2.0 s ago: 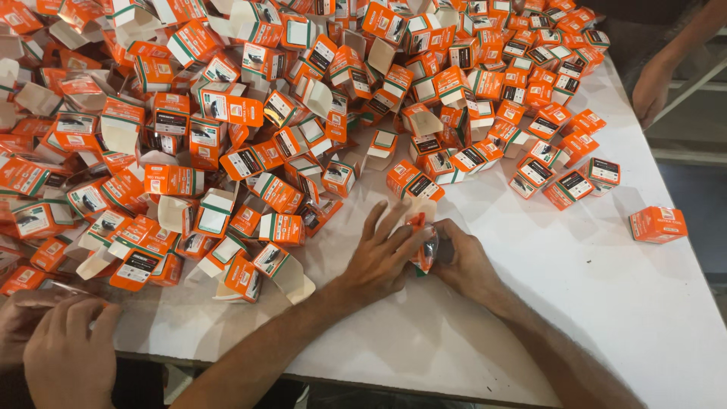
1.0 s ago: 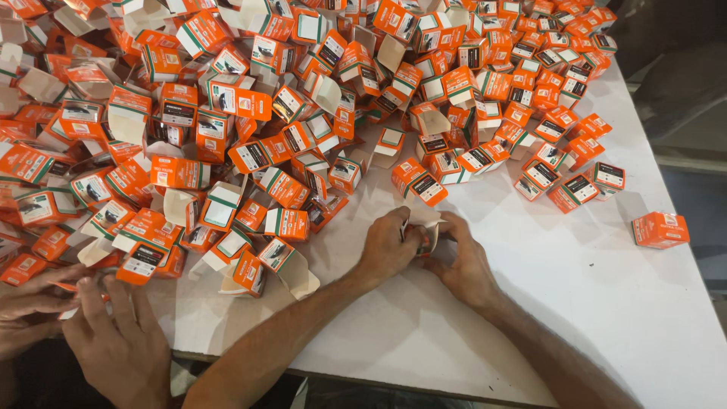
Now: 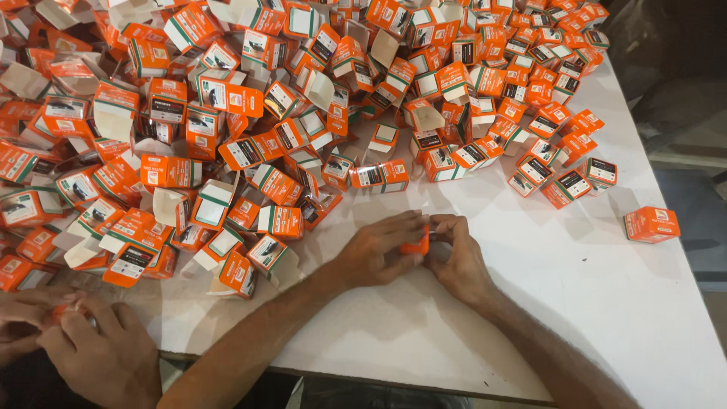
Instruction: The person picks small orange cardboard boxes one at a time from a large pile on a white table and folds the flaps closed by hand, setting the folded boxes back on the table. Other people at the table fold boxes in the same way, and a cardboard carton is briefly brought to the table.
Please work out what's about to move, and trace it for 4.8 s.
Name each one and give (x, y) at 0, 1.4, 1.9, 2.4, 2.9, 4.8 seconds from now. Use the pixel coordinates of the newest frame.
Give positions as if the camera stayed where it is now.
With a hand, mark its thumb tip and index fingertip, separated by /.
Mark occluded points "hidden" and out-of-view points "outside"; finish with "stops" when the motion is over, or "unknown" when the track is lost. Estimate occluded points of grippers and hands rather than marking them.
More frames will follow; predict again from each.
small orange cardboard box: (416, 241) (522, 193) stops
small orange cardboard box: (382, 176) (382, 176) (400, 181) (407, 222) (407, 243) (406, 233)
left hand: (417, 253)/(422, 232) (389, 209)/(389, 167) (377, 197)/(381, 174) (394, 229)/(403, 215) (412, 224)/(409, 211) (398, 210)/(400, 214)
right hand: (418, 255)/(438, 229) (414, 259)/(422, 214) (415, 252)/(427, 214) (408, 264)/(432, 205) (402, 271)/(419, 222) unknown

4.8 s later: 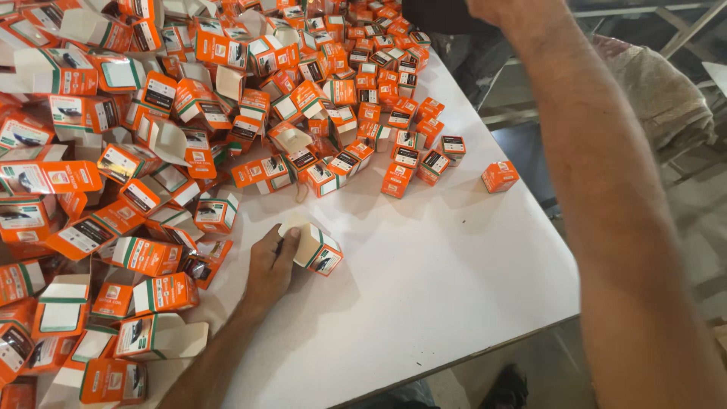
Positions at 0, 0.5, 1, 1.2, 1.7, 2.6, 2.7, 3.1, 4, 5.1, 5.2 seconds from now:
small orange cardboard box: (316, 249) (318, 250) (315, 247) (321, 245) (321, 246) (329, 254) (328, 255) (332, 257) (336, 255) (321, 257) (323, 259)
small part in plastic wrapper: hidden hidden hidden hidden hidden (272, 226) (276, 249) (302, 245) (330, 257) (321, 261) (323, 262)
left hand: (295, 230)/(301, 233) (297, 230)/(303, 240) (297, 231)/(301, 237) (303, 233)/(304, 238) (232, 154)/(237, 147) (287, 266)/(280, 236) (276, 266)/(276, 237) (308, 262)/(293, 261) (328, 264)/(326, 245) (310, 257)/(308, 259) (310, 253)/(310, 258)

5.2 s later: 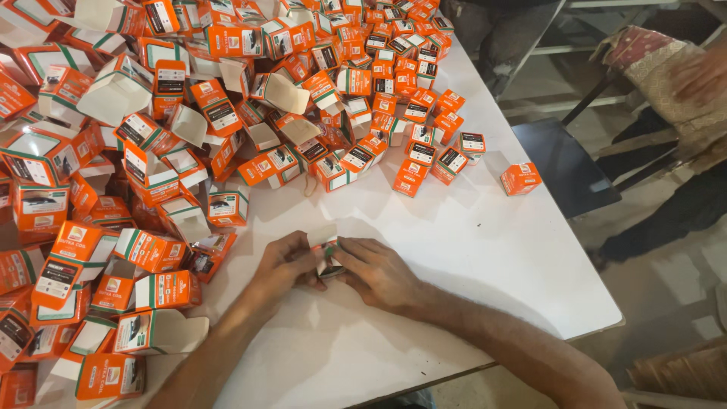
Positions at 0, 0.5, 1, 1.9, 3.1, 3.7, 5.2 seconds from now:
small orange cardboard box: (328, 258) (336, 262) (339, 252) (381, 192) stops
small orange cardboard box: hidden hidden hidden hidden (339, 247) (334, 253) (342, 268)
small part in plastic wrapper: hidden hidden hidden hidden (242, 234) (250, 240) (333, 268)
left hand: (316, 251)/(316, 256) (338, 276)/(337, 250) (340, 274)/(337, 261) (251, 222)/(226, 184) (250, 236)/(231, 219) (252, 249)/(237, 229) (331, 278)/(332, 255)
right hand: (342, 281)/(332, 249) (349, 277)/(349, 247) (344, 273)/(350, 237) (346, 249)/(353, 198) (338, 270)/(351, 200) (356, 375)/(353, 336) (329, 292)/(328, 246)

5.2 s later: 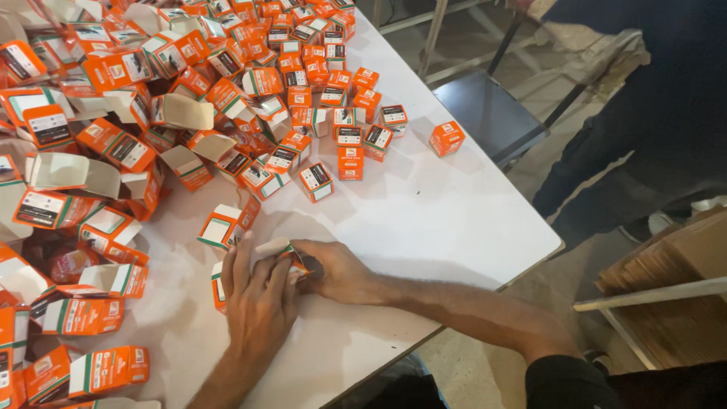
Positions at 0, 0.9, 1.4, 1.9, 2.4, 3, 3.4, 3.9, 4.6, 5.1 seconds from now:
small orange cardboard box: (289, 264) (289, 259) (284, 263) (280, 266) (284, 267) (290, 263) (293, 267) (290, 270) (294, 257) (370, 187)
small orange cardboard box: (219, 286) (219, 286) (219, 286) (219, 286) (219, 286) (219, 286) (219, 286) (219, 286) (219, 286) (248, 270)
left hand: (290, 276)/(285, 254) (287, 258)/(275, 241) (281, 257)/(268, 248) (261, 271)/(268, 257) (275, 261)/(266, 243) (278, 273)/(281, 250) (290, 277)/(284, 265) (288, 290)/(284, 274) (277, 287)/(260, 262) (280, 284)/(232, 249)
right hand: (293, 290)/(280, 247) (292, 286)/(296, 232) (295, 287)/(295, 241) (295, 290)/(276, 262) (296, 289)/(284, 267) (301, 286)/(290, 256) (301, 285)/(303, 253) (298, 287)/(299, 251) (310, 267)/(285, 238) (288, 305)/(271, 247)

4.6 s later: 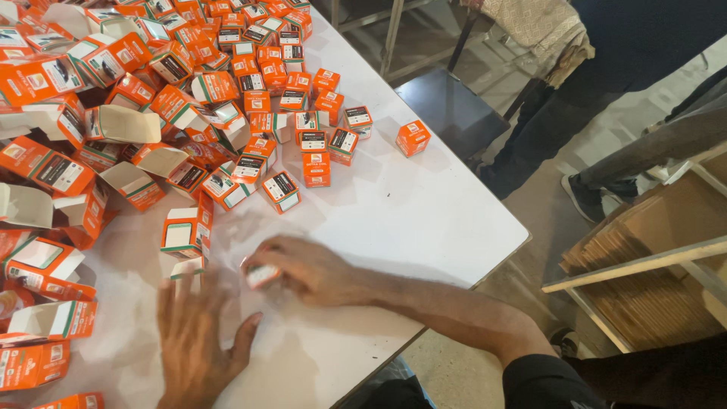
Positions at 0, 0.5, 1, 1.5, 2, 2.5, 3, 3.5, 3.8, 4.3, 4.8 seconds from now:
small orange cardboard box: (262, 274) (333, 188) stops
small orange cardboard box: (187, 273) (212, 293) (269, 261) (266, 273) (247, 281) (258, 282) (253, 283) (240, 288) (236, 287) (251, 295) (254, 288)
small part in plastic wrapper: hidden hidden hidden hidden (139, 237) (227, 310) (247, 284) (244, 288) (239, 290) hidden hidden
left hand: (246, 307)/(224, 283) (250, 303)/(193, 271) (261, 284)/(245, 240) (120, 227)/(101, 213) (141, 253)/(117, 236) (217, 314)/(209, 309) (239, 295)/(233, 277) (234, 282)/(230, 269) (217, 292)/(232, 272) (254, 303)/(248, 278) (256, 306)/(250, 294)
right hand: (281, 281)/(251, 254) (259, 326)/(236, 266) (278, 288)/(266, 248) (267, 305)/(252, 244) (260, 311)/(250, 257) (263, 311)/(248, 266) (265, 313)/(249, 266) (259, 313)/(245, 270) (261, 314)/(244, 289) (262, 307)/(261, 276) (266, 305)/(264, 271)

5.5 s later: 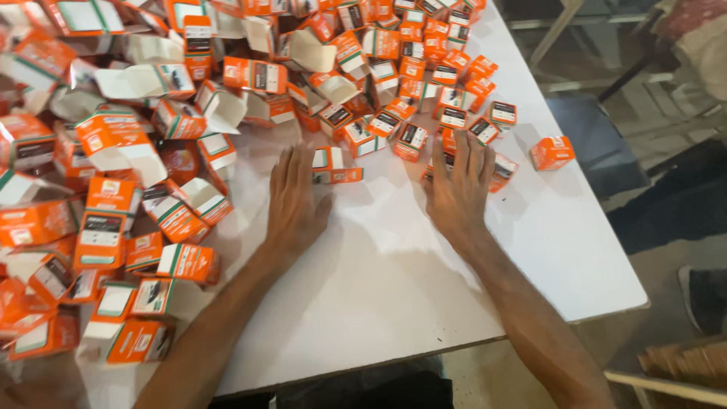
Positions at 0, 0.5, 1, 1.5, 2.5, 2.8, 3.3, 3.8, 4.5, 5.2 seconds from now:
small orange cardboard box: (333, 166) (376, 202) (364, 208) (364, 221) (355, 227) (340, 220) (335, 223) (345, 231) (358, 230) (408, 174)
left hand: (327, 197)/(315, 158) (318, 207)/(327, 186) (227, 172)/(212, 144) (327, 224)/(311, 213) (345, 224)/(321, 201) (343, 216)/(337, 208) (311, 213)/(329, 211) (338, 228)/(344, 211) (354, 252)/(349, 244) (320, 227)/(298, 190)
right hand: (418, 186)/(428, 148) (373, 218)/(376, 181) (359, 231)/(366, 189) (356, 243)/(351, 210) (346, 252)/(348, 214) (347, 248)/(356, 200) (347, 252)/(342, 217) (347, 254)/(354, 222) (357, 249)/(366, 209) (351, 263)/(356, 199)

